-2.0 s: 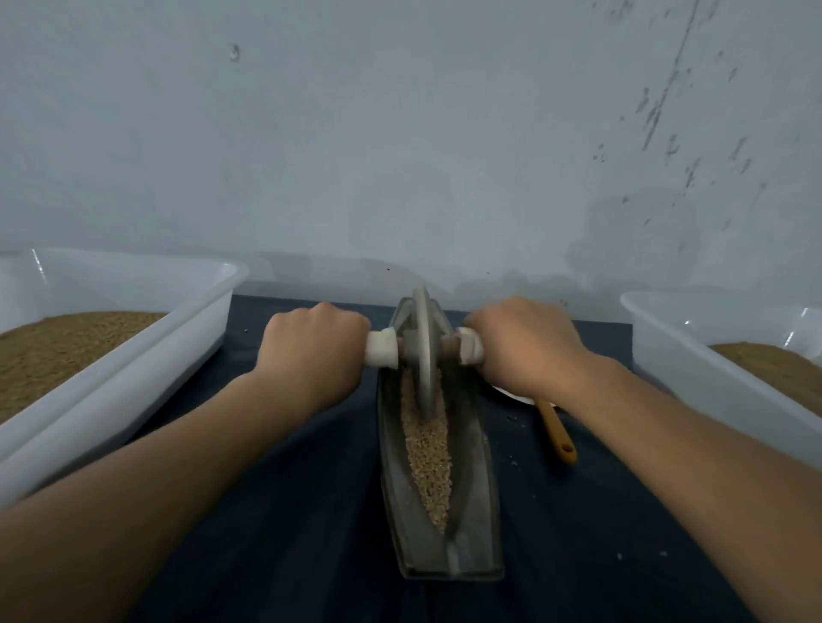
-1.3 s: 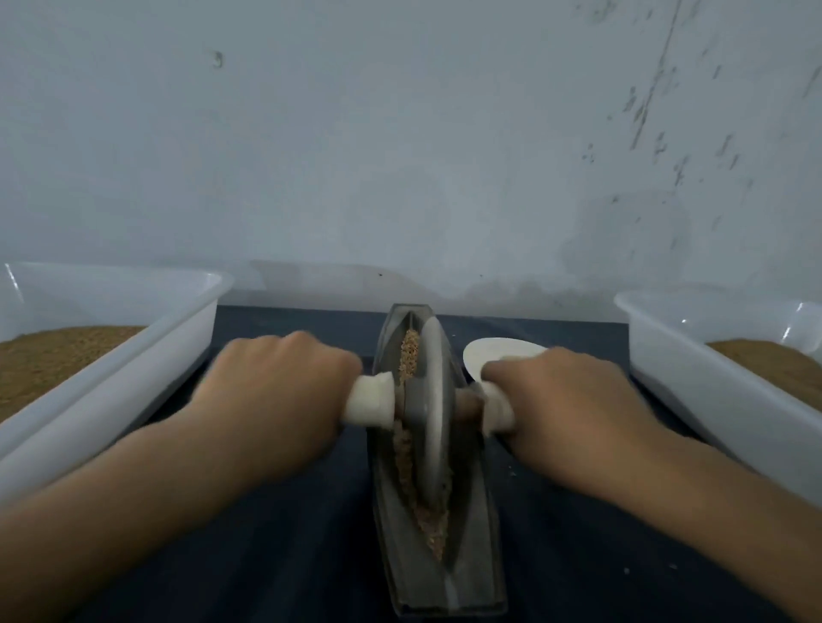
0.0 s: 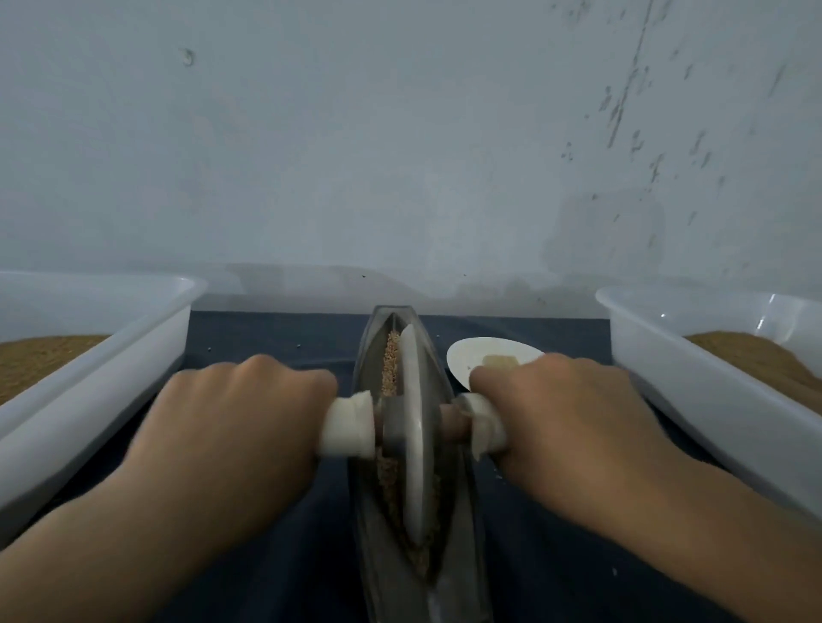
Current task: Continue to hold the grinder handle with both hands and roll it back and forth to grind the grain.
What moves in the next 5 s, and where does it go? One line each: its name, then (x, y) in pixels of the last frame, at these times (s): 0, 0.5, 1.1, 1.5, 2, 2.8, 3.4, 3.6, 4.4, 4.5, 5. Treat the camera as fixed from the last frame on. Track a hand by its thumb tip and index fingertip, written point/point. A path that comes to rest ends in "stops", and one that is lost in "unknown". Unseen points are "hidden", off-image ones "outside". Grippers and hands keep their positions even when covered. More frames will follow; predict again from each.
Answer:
metal grinding wheel with wooden handles: (415, 426) (397, 385) (413, 384) (410, 334) (407, 381) (401, 338) (396, 335) (411, 409) (422, 416) (404, 354) (423, 429)
left hand: (299, 442)/(299, 416) (319, 405)/(314, 389) (324, 383)/(325, 370) (341, 325)/(343, 319) (310, 407)/(312, 387) (338, 335)/(336, 327) (340, 338)/(338, 332) (309, 424)/(315, 398) (292, 444)/(313, 402) (331, 356)/(333, 348) (278, 465)/(292, 421)
right hand: (510, 432)/(511, 404) (477, 381)/(474, 378) (483, 390)/(485, 378) (456, 343)/(457, 336) (484, 391)/(481, 377) (458, 338)/(454, 329) (460, 333)/(454, 328) (495, 407)/(490, 390) (508, 430)/(500, 402) (467, 351)/(459, 346) (517, 449)/(512, 404)

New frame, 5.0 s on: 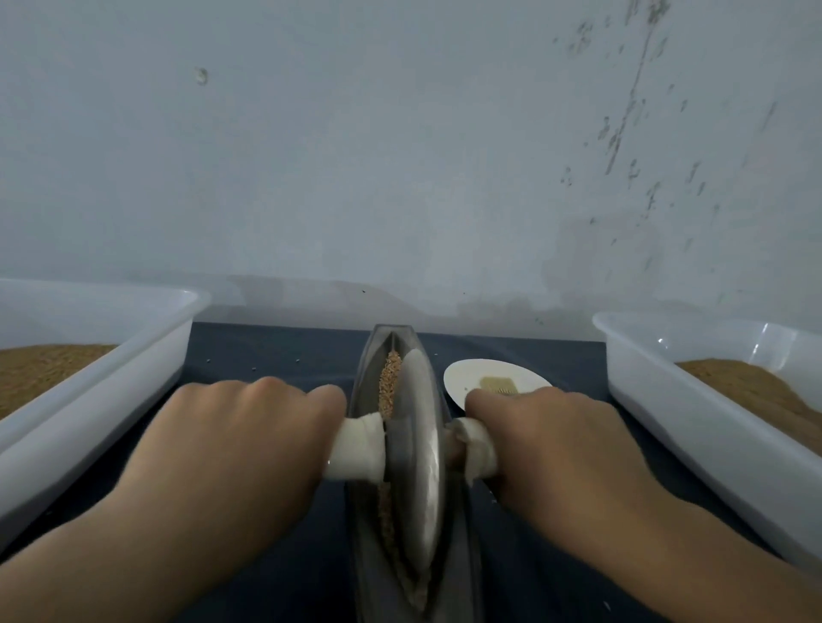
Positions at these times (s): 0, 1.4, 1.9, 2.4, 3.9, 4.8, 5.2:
metal grinding wheel with wooden handles: (419, 451) (410, 370) (397, 399) (393, 429) (406, 433) (399, 397) (406, 460)
left hand: (272, 484)/(288, 439) (337, 365)/(338, 361) (299, 439)/(307, 412) (294, 478)/(297, 449) (327, 428)/(318, 412) (312, 442)/(314, 411) (321, 460)/(304, 441)
right hand: (511, 474)/(507, 429) (471, 382)/(470, 371) (482, 394)/(474, 385) (500, 414)/(477, 400) (512, 474)/(501, 432) (480, 411)/(472, 390) (512, 501)/(506, 445)

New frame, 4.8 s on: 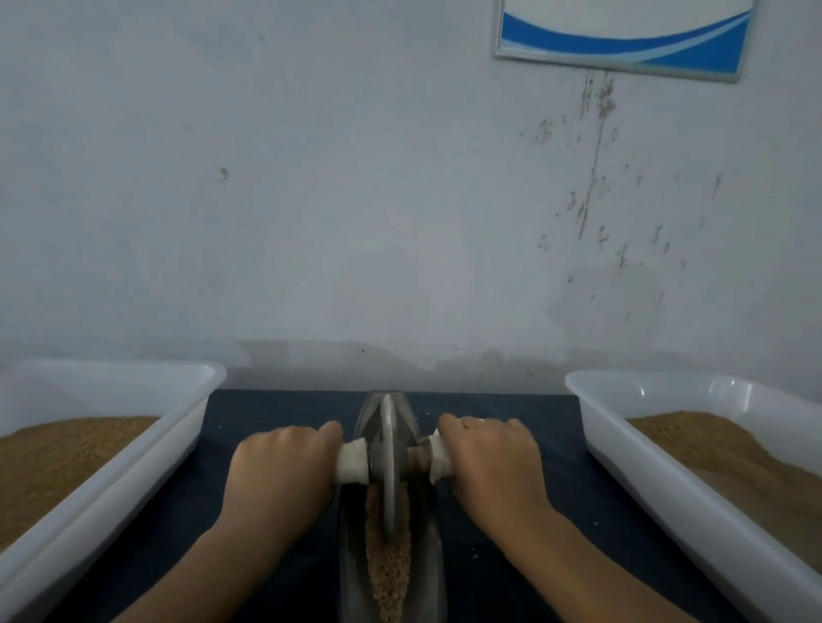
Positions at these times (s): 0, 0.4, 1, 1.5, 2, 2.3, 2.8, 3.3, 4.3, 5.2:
metal grinding wheel with wooden handles: (389, 461) (391, 522) (391, 470) (396, 475) (392, 480) (390, 481) (386, 499) (401, 488) (397, 441) (400, 518)
left hand: (312, 506)/(314, 478) (320, 524)/(305, 509) (334, 470)/(324, 462) (346, 472)/(334, 459) (333, 485)/(324, 476) (333, 489)/(322, 476) (297, 581)/(302, 531) (333, 474)/(333, 461) (337, 436)/(335, 430) (320, 518)/(318, 487)
right hand: (463, 472)/(454, 453) (485, 558)/(475, 506) (451, 474)/(449, 459) (464, 488)/(464, 473) (458, 486)/(457, 471) (450, 486)/(448, 466) (460, 509)/(455, 490) (463, 494)/(468, 476) (454, 440)/(455, 432) (477, 526)/(478, 492)

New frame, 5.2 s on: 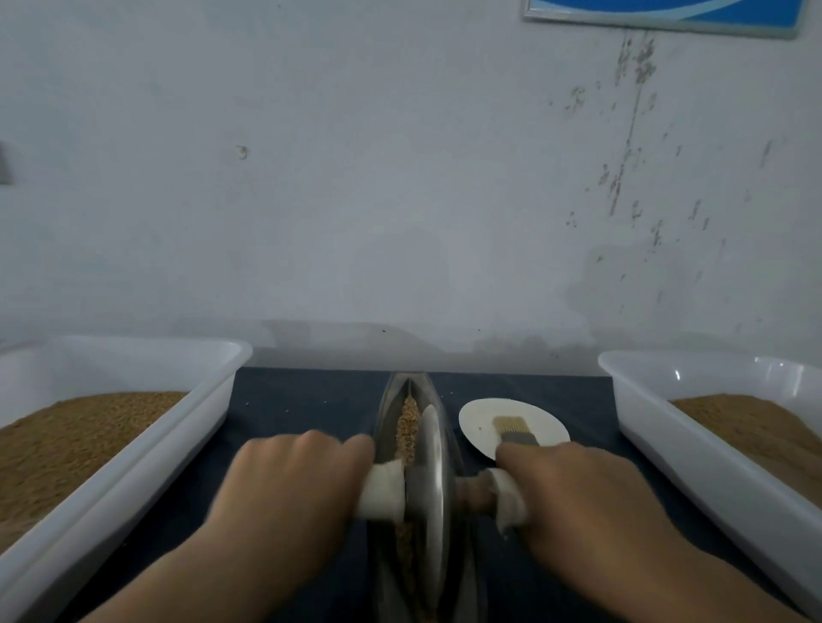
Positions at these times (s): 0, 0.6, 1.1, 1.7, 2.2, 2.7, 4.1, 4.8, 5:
metal grinding wheel with wooden handles: (432, 495) (413, 457) (411, 411) (435, 405) (416, 440) (429, 500) (414, 411) (414, 405) (428, 473)
left hand: (350, 492)/(349, 462) (343, 473)/(335, 455) (359, 409)/(356, 403) (365, 381)/(370, 378) (337, 474)/(339, 451) (295, 532)/(302, 483) (359, 415)/(352, 412) (360, 399)/(361, 394) (331, 485)/(339, 453)
right hand: (509, 505)/(511, 471) (501, 447)/(496, 436) (481, 406)/(475, 401) (470, 416)/(476, 420) (490, 452)/(489, 444) (521, 522)/(524, 482) (469, 416)/(474, 410) (464, 404)/(466, 400) (506, 486)/(504, 465)

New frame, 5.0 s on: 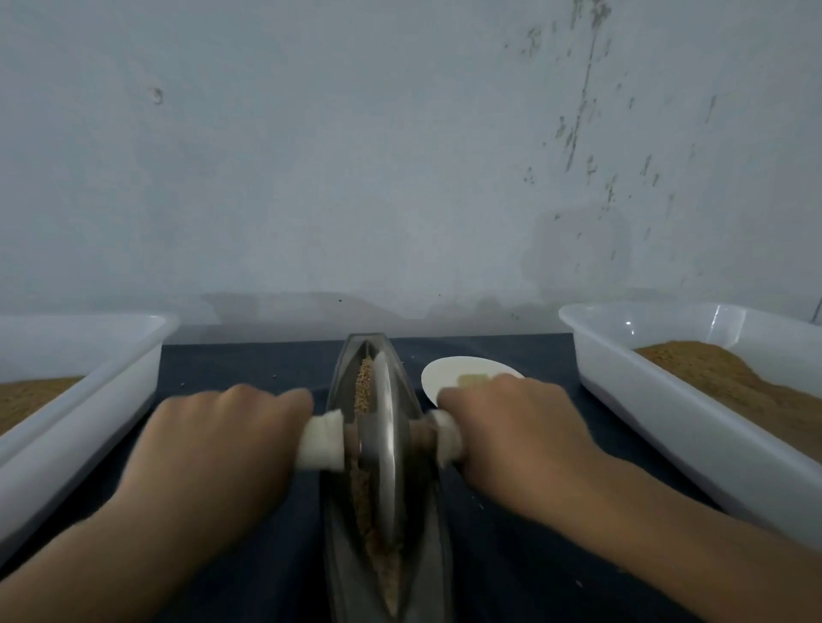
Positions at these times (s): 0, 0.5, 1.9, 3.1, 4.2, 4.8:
metal grinding wheel with wooden handles: (387, 439) (379, 403) (374, 437) (393, 449) (370, 426) (379, 410)
left hand: (278, 463)/(283, 427) (295, 412)/(294, 399) (282, 475)/(285, 444) (288, 466)/(295, 436) (301, 446)/(293, 427) (298, 420)/(300, 412)
right hand: (470, 446)/(468, 424) (450, 414)/(447, 404) (458, 426)/(457, 418) (470, 452)/(469, 430) (453, 414)/(447, 396) (444, 398)/(440, 391)

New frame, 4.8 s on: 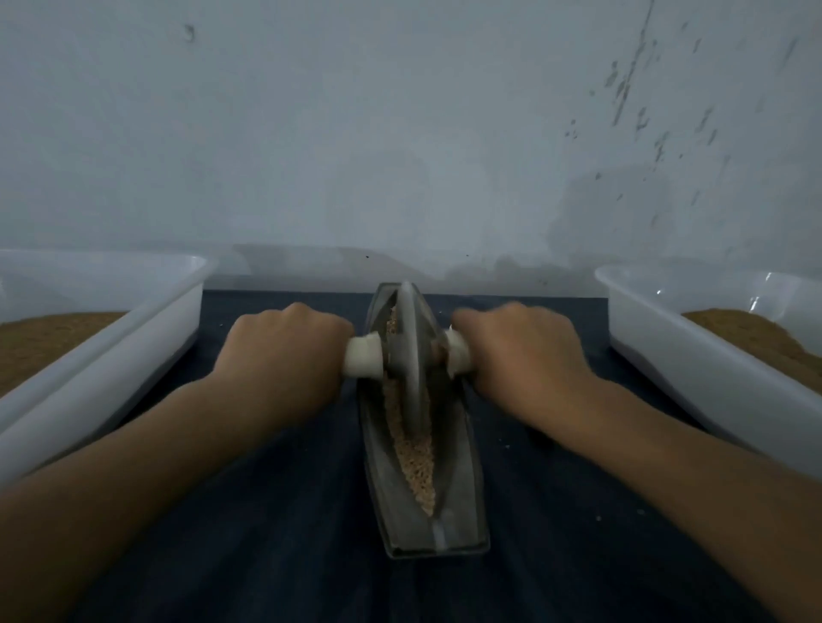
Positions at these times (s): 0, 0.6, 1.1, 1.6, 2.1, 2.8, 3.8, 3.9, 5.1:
metal grinding wheel with wooden handles: (411, 355) (413, 344) (398, 321) (413, 333) (416, 376) (401, 335) (415, 388) (411, 384) (402, 381)
left hand: (333, 360)/(335, 352) (338, 338)/(338, 329) (345, 323)/(343, 318) (332, 340)/(337, 330) (312, 393)/(315, 371) (338, 349)/(336, 341) (314, 405)/(315, 377) stops
right hand: (475, 348)/(472, 339) (468, 345)/(469, 336) (461, 310)/(452, 304) (467, 348)/(470, 339) (490, 369)/(488, 355) (467, 339)/(465, 332) (509, 397)/(510, 376) (507, 395)/(507, 372) (495, 379)/(489, 362)

